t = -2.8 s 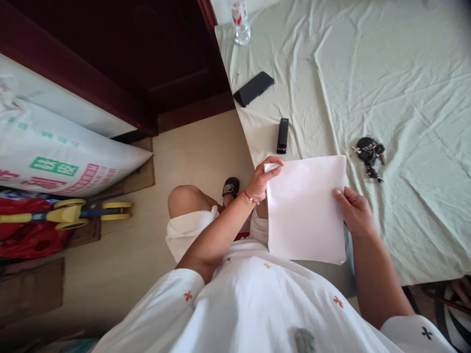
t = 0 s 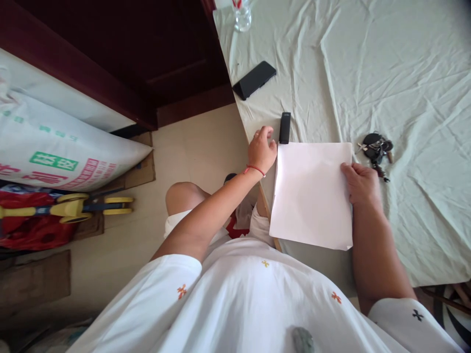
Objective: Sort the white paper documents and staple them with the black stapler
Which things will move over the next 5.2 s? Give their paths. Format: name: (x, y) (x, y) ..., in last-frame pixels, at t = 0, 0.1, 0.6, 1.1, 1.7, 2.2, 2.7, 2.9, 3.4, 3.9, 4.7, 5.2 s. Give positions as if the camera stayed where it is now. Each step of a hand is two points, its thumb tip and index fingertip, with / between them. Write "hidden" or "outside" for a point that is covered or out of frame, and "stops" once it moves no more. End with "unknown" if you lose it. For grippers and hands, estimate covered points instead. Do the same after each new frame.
stack of white paper documents: (313, 194) (313, 194) (312, 195) (318, 209) (310, 194) (321, 185) (408, 193) (412, 222) (411, 215) (381, 171) (319, 188) (321, 184)
white sheets with printed text: hidden hidden hidden hidden hidden (273, 167) (306, 197) (306, 196) (308, 198) (309, 201) (275, 174) (290, 240)
left hand: (272, 142)/(277, 133) (273, 140)/(282, 130) (276, 148)/(289, 141) (284, 182)/(279, 177) (282, 184)/(271, 187) (279, 179)/(268, 188) (276, 183)/(272, 184) (278, 186)/(272, 184) (282, 182)/(268, 185) (283, 197)/(283, 192) (281, 186)/(275, 190) (278, 182)/(268, 190)
right hand: (341, 165)/(340, 172) (341, 165)/(341, 173) (340, 165)/(340, 175) (356, 188)/(349, 192) (332, 181)/(338, 183) unknown

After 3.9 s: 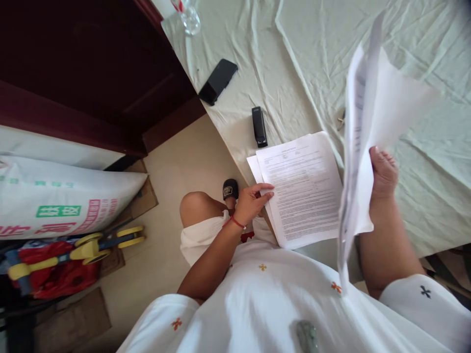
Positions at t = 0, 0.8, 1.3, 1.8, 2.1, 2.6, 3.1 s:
stack of white paper documents: (368, 142) (307, 176) (309, 172) (423, 169) (425, 160) (380, 155) (335, 151)
white sheets with printed text: (302, 191) (260, 173) (289, 237) (296, 237) stops
white form with round stamps: hidden hidden hidden (290, 175) (291, 175) (294, 180) (279, 183)
left hand: (274, 194)/(273, 189) (268, 184)/(265, 189) (264, 181)/(257, 191) (266, 182)/(260, 185) (268, 184)/(257, 180) (268, 186)/(261, 166) (267, 186)/(267, 181)
right hand: (368, 150)/(364, 151) (332, 158)/(331, 154) (337, 155)/(338, 155) (383, 147)/(393, 135) (390, 143)/(388, 133) unknown

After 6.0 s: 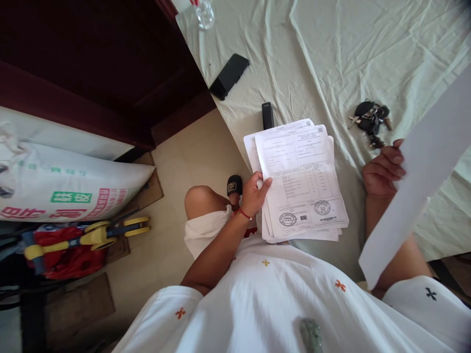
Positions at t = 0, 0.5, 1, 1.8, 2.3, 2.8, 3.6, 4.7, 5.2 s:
stack of white paper documents: hidden hidden (390, 143) (361, 176) (342, 192) (420, 204) (418, 204) (416, 204) (388, 181)
white form with round stamps: (302, 181) (303, 181) (300, 183) (291, 172) (291, 172) (295, 178) (295, 181) (296, 181) (302, 181)
left hand: (272, 177)/(266, 183) (272, 178)/(266, 184) (272, 184)/(268, 185) (306, 232)/(307, 236) (289, 215)/(291, 205) (254, 164)/(251, 163) (259, 159)/(259, 162) (259, 160)/(260, 162) (270, 165)/(269, 165)

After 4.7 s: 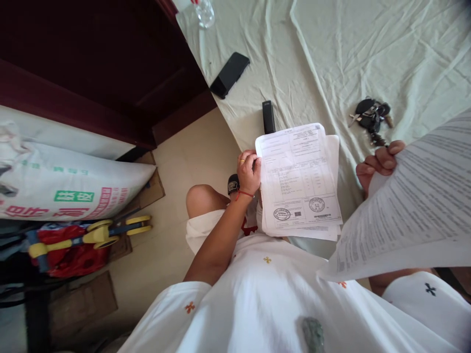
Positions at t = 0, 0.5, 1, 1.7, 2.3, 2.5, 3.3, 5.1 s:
stack of white paper documents: (416, 201) (388, 178) (363, 156) (433, 214) (432, 220) (433, 220) (434, 216) (375, 154)
white form with round stamps: (296, 179) (302, 179) (307, 180) hidden hidden hidden hidden hidden
left hand: (259, 158)/(260, 161) (270, 163)/(269, 162) (271, 170)/(274, 168) (264, 166)/(265, 167) (271, 184)/(261, 176) (272, 185)/(262, 181) (267, 181)/(265, 182) (279, 177)/(279, 181)

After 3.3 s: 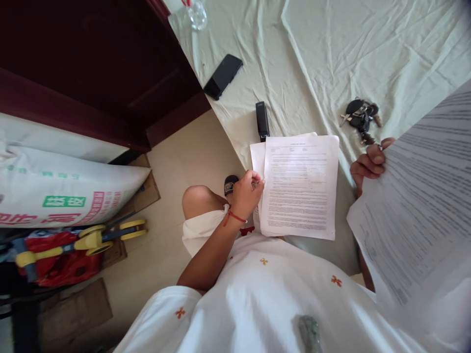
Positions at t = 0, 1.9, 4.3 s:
stack of white paper documents: (421, 211) (365, 152) (315, 180)
left hand: (262, 181)/(260, 183) (273, 177)/(274, 181) (267, 154)/(263, 162)
right hand: (388, 142)/(385, 146) (363, 150)/(369, 148) (344, 161)/(342, 161)

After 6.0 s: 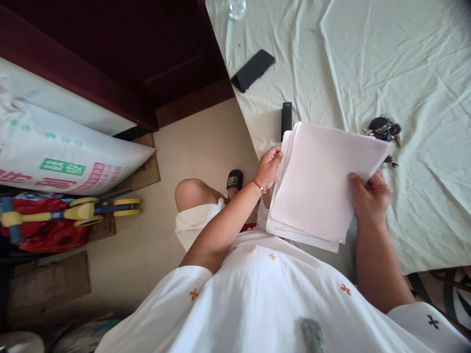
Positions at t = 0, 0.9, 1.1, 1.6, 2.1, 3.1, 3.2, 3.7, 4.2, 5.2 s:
stack of white paper documents: (322, 184) (328, 185) (327, 188) (329, 190) (331, 190) (330, 185) stops
right hand: (350, 176)/(351, 177) (357, 179)/(355, 180) (355, 181)/(354, 179) (357, 182)/(356, 179) (360, 183)/(358, 181) (358, 179)/(357, 180) (357, 178)/(356, 180) stops

